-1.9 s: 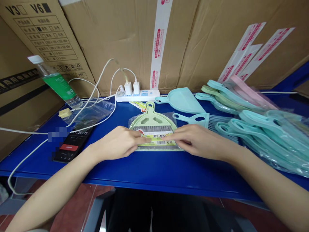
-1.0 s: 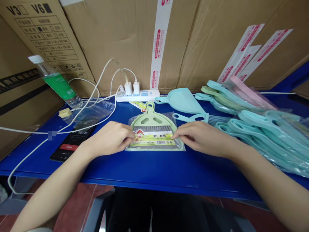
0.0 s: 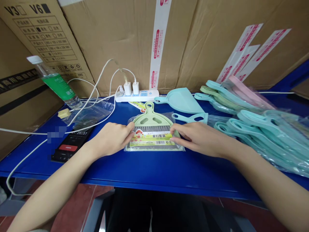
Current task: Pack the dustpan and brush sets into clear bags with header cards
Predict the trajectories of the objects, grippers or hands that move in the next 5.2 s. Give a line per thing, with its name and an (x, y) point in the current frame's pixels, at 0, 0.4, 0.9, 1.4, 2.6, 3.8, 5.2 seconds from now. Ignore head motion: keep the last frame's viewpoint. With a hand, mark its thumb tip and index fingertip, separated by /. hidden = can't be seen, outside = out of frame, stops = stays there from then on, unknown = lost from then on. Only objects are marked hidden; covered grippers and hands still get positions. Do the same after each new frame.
left hand: (133, 133)/(128, 133) (132, 134)/(129, 134) (132, 134)/(129, 135) (132, 134)/(129, 135) (128, 137)/(128, 136) (131, 133)/(127, 134) (125, 135)/(130, 132)
right hand: (171, 136)/(173, 139) (176, 136)/(174, 136) (177, 137)/(175, 137) (178, 136)/(176, 137) (177, 136)/(175, 137) (176, 136)/(175, 137) (174, 135)/(175, 137)

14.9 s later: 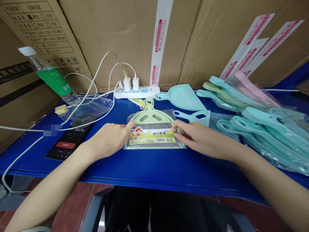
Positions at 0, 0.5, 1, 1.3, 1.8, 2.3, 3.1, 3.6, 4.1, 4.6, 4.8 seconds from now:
right hand: (174, 133)/(176, 136) (175, 133)/(176, 136) (174, 133)/(177, 136) (174, 133)/(176, 136) (174, 132)/(178, 136) (174, 131)/(178, 138) (172, 133)/(168, 139) unknown

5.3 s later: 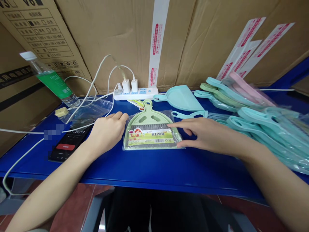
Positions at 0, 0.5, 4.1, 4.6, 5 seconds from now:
bagged green dustpan and brush set: (151, 128) (151, 128) outside (305, 123) (305, 123)
left hand: (121, 123)/(122, 123) (111, 124)/(116, 122) (138, 139)/(147, 136) (137, 139)/(146, 137) (137, 140)/(145, 138)
right hand: (172, 144)/(164, 128) (173, 144)/(164, 126) (289, 133)/(272, 104) (235, 133)/(229, 106) (237, 131)/(236, 105)

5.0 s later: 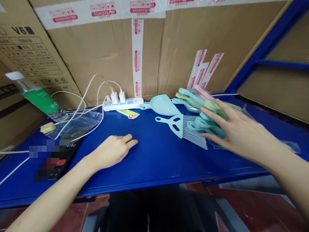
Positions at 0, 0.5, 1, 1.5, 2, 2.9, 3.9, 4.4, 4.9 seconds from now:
light blue dustpan: (163, 106) (163, 106) (161, 104) (153, 110) (139, 126) (143, 134) (158, 142) stops
light blue hand brush: (179, 126) (179, 126) (179, 126) (179, 126) (179, 126) (174, 130) (150, 134) (149, 136) (147, 138)
left hand: (128, 146)/(135, 143) (128, 146)/(136, 144) (129, 145)/(135, 142) (129, 139)/(135, 135) (126, 137)/(134, 134) (118, 137)/(129, 140) (125, 137)/(129, 123) (130, 138)/(135, 133) (126, 137)/(137, 135)
right hand: (200, 129)/(197, 110) (174, 136)/(167, 131) (162, 116)/(162, 115) (162, 117)/(158, 121) (145, 139)/(144, 144) (173, 125)/(165, 121) (153, 135)/(142, 130) (145, 135)/(139, 131) (143, 145)/(136, 128)

